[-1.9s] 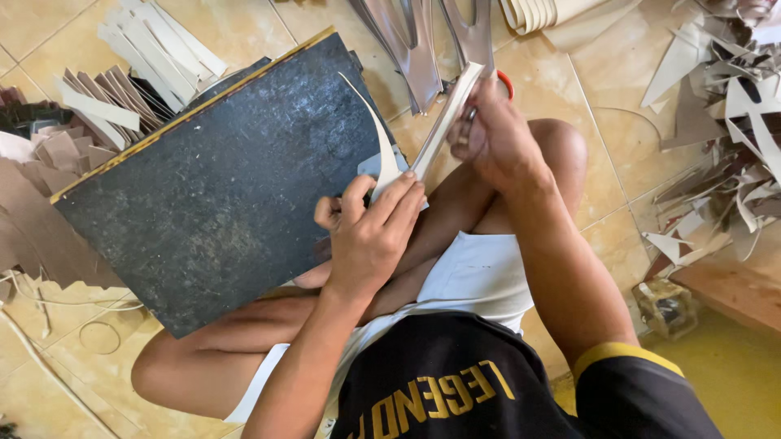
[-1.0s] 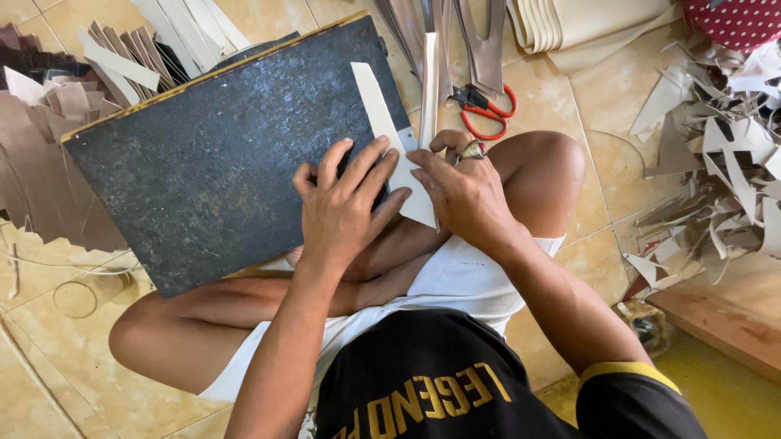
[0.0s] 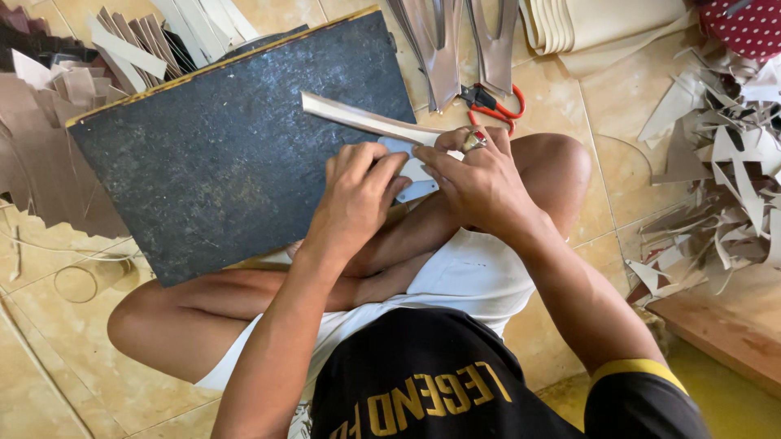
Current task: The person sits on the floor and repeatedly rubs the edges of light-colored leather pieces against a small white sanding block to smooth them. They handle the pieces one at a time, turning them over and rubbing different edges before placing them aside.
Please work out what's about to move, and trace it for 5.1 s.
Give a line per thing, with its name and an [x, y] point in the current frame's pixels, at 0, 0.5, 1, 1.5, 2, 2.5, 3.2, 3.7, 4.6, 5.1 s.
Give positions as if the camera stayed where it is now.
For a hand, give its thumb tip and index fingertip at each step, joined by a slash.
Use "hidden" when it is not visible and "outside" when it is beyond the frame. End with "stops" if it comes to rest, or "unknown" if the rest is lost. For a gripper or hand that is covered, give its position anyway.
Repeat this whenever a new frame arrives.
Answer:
forked cream and taupe leather piece: [427, 143] [444, 142] [459, 117] [454, 103] [459, 92] [486, 85] [335, 181] [281, 201] [409, 181] [428, 126]
left hand: [407, 182]/[405, 156] [404, 188]/[407, 180] [426, 181]/[423, 172] [422, 190]/[421, 178] [431, 186]/[422, 178] [436, 190]/[434, 174] [297, 169]/[227, 117] [396, 176]/[401, 158] [415, 175]/[420, 160] [419, 182]/[415, 172]
right hand: [431, 172]/[414, 151] [457, 184]/[440, 155] [433, 151]/[428, 147] [433, 139]/[431, 143] [430, 130]/[426, 134] [445, 117]/[438, 116] [426, 164]/[423, 144] [422, 166]/[416, 153] [433, 139]/[435, 158] [435, 127]/[441, 146]

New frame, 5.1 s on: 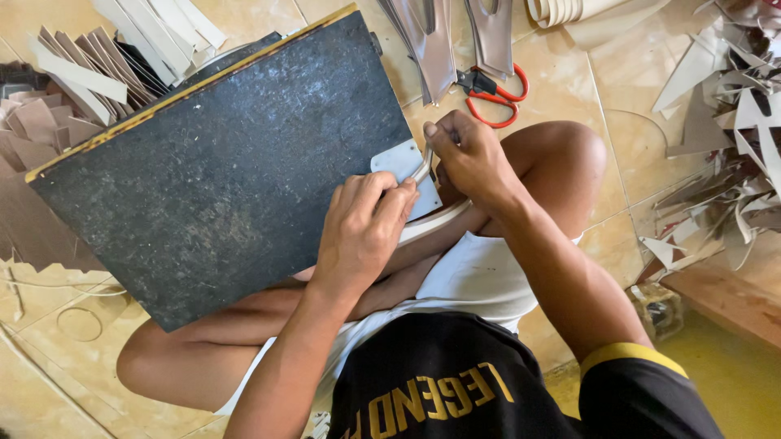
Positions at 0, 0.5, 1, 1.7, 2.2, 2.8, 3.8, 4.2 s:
forked cream and taupe leather piece: [421, 174] [431, 190] [441, 159] [517, 86] [434, 44] [431, 26] stops
forked cream and taupe leather piece: hidden hidden hidden hidden hidden [66, 168] [350, 238] [373, 200]
left hand: [415, 199]/[410, 190] [417, 196]/[411, 193] [429, 181]/[413, 191] [400, 193]/[402, 175] [389, 183]/[391, 172] [135, 197]/[108, 183] [319, 234]/[324, 185] [373, 194]/[375, 169]
right hand: [428, 127]/[436, 146] [422, 107]/[436, 111] [423, 81]/[434, 84] [492, 68]/[497, 30] [431, 60]/[471, 15] [510, 129]/[534, 100] [474, 186]/[471, 163] [419, 172]/[405, 154]

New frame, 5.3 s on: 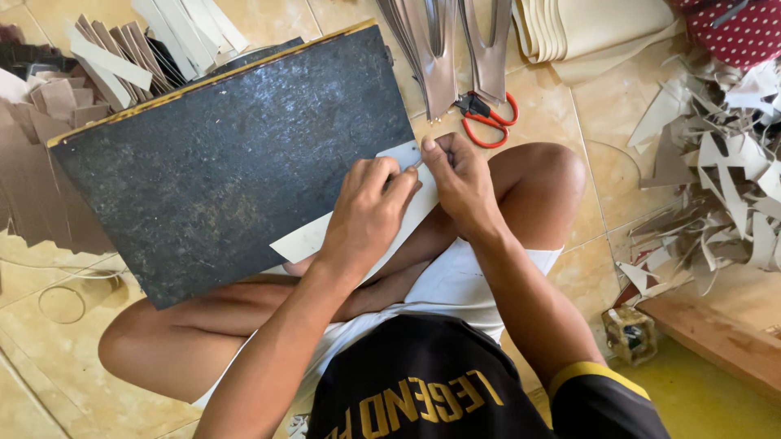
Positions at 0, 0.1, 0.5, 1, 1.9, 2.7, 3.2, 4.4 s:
forked cream and taupe leather piece: [412, 207] [415, 204] [431, 194] [439, 162] [443, 136] [520, 117] [316, 214] [323, 222]
left hand: [414, 190]/[417, 178] [416, 195]/[413, 183] [414, 197]/[409, 192] [415, 191]/[413, 186] [429, 187]/[416, 188] [421, 222]/[408, 176] [306, 204]/[315, 170] [420, 204]/[415, 195]
right hand: [428, 144]/[430, 159] [430, 143]/[430, 157] [431, 137]/[436, 149] [423, 125]/[434, 131] [438, 99]/[452, 100] [572, 192]/[580, 179] [441, 190]/[436, 168] [430, 163]/[430, 175]

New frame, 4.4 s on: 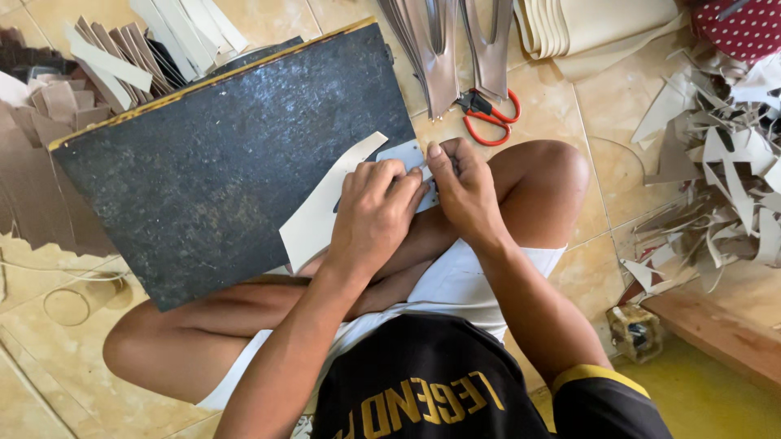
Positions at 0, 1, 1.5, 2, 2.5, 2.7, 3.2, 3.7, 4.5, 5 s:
forked cream and taupe leather piece: [327, 210] [393, 161] [414, 167] [422, 185] [419, 192] [420, 188] [433, 174] [438, 165] [443, 139] [441, 127]
left hand: [424, 191]/[419, 181] [427, 191]/[424, 174] [446, 195]/[449, 176] [409, 207]/[403, 176] [406, 200]/[400, 170] [398, 178]/[409, 156] [413, 204]/[407, 181] [408, 199]/[405, 191] [436, 195]/[430, 188] [437, 202]/[434, 187]
right hand: [434, 149]/[435, 162] [437, 125]/[442, 140] [460, 102]/[460, 118] [441, 153]/[455, 127] [445, 198]/[418, 178] [446, 192]/[430, 169] [437, 172]/[436, 149] [448, 202]/[424, 178] [438, 153]/[434, 145] [436, 140]/[433, 142]

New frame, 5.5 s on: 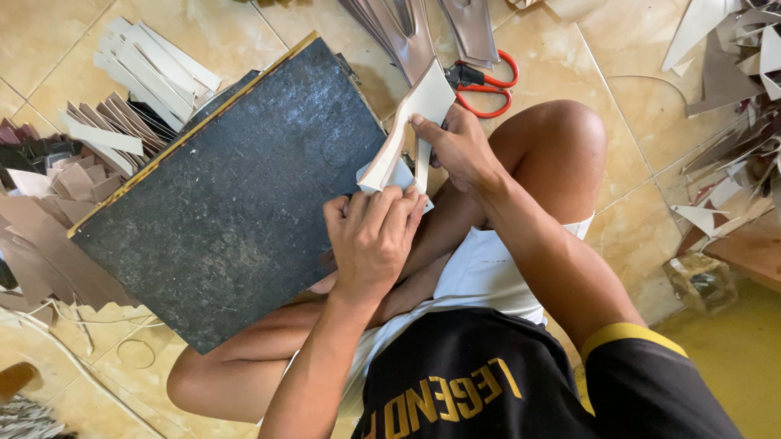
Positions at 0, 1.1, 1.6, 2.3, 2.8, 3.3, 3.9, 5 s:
forked cream and taupe leather piece: [415, 110] [307, 249] [290, 261] [410, 234] [409, 183] [409, 181] [432, 197] [524, 195]
left hand: [424, 197]/[412, 200] [283, 237]/[239, 216] [389, 205]/[381, 189] [402, 194]/[400, 194] [410, 201]/[402, 197] [418, 195]/[403, 201] [423, 194]/[408, 202] [444, 224]/[412, 159]
right hand: [415, 117]/[414, 120] [400, 186]/[389, 170] [410, 189]/[400, 174] [411, 152]/[422, 157] [418, 130]/[429, 146] [421, 119]/[435, 129] [414, 109]/[433, 112] [563, 53]/[519, 69]

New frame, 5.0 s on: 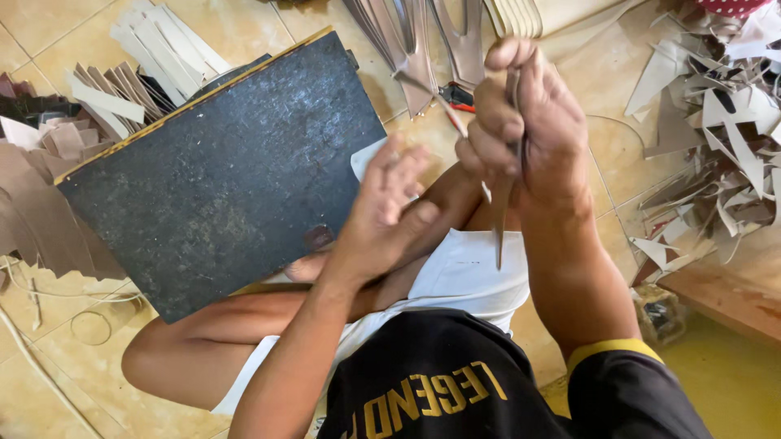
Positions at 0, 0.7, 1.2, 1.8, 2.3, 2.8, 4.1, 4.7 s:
forked cream and taupe leather piece: [503, 171] [436, 70] [413, 69] stops
forked cream and taupe leather piece: hidden hidden hidden [96, 242] [328, 220] [359, 206] [393, 218] [422, 193]
left hand: [427, 209]/[403, 149] [238, 158]/[205, 133] [92, 234]/[66, 231] [53, 245]/[45, 244] [271, 248]/[283, 238] [347, 188]/[351, 170] [388, 193]/[386, 186] [396, 195]/[389, 185]
right hand: [542, 64]/[506, 74] [434, 91]/[449, 76] [463, 160]/[466, 145] [462, 182]/[462, 170] [442, 155]/[424, 138] [398, 197]/[415, 176] [402, 147]/[413, 159] [411, 136]/[423, 145]

